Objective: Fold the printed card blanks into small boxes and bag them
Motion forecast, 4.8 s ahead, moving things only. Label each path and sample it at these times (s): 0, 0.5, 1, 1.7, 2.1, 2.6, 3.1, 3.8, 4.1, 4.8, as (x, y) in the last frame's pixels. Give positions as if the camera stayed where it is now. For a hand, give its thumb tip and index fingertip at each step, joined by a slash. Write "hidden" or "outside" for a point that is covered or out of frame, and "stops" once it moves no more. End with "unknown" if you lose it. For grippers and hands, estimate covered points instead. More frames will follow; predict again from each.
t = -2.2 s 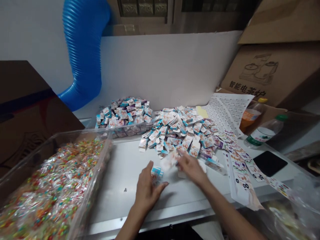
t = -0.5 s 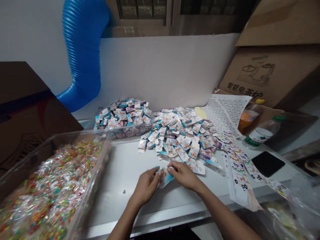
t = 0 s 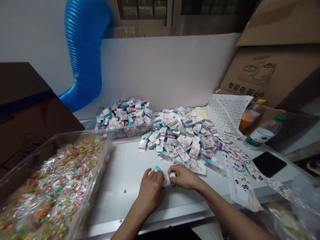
blue and white card box blank: (158, 171) (158, 169) (157, 168) (157, 169) (158, 172) (168, 177) (169, 177) (168, 172) (169, 172) (170, 176)
blue and white card box blank: (167, 179) (167, 172) (167, 171) (168, 174) hidden hidden hidden hidden hidden hidden
left hand: (161, 189)/(166, 174) (164, 176)/(165, 166) (165, 178)/(164, 164) (165, 183)/(160, 166) (155, 181)/(157, 173) (165, 185)/(166, 169) (163, 185)/(169, 170) (167, 181)/(169, 170) (168, 181)/(167, 169) (168, 183)/(166, 168)
right hand: (172, 178)/(168, 178) (170, 169)/(165, 167) (171, 170)/(166, 164) (172, 172)/(169, 159) (171, 170)/(169, 162) (169, 175)/(169, 181) (171, 175)/(167, 174) (171, 173)/(166, 167) (171, 175)/(167, 166) (173, 183)/(169, 168)

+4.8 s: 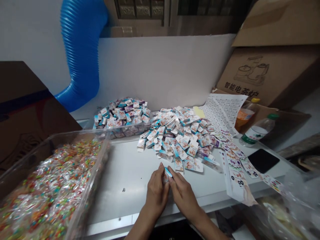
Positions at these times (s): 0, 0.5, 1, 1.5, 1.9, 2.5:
left hand: (166, 180)/(164, 166) (168, 185)/(166, 167) (166, 185)/(166, 168) (169, 188)/(168, 173) (168, 187)/(168, 172) (167, 182)/(168, 168)
right hand: (170, 180)/(167, 166) (172, 178)/(166, 167) (171, 180)/(165, 172) (171, 179)/(169, 173) (168, 177)/(168, 172) (172, 181)/(166, 170)

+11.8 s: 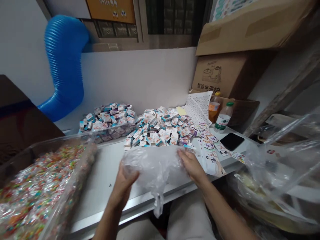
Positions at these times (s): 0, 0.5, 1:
small translucent plastic bag: (156, 170) (138, 167) (126, 176)
left hand: (135, 167)/(130, 154) (134, 159)/(133, 159) (118, 157)/(121, 156)
right hand: (177, 150)/(174, 158) (143, 182)/(146, 164) (143, 183)/(150, 156)

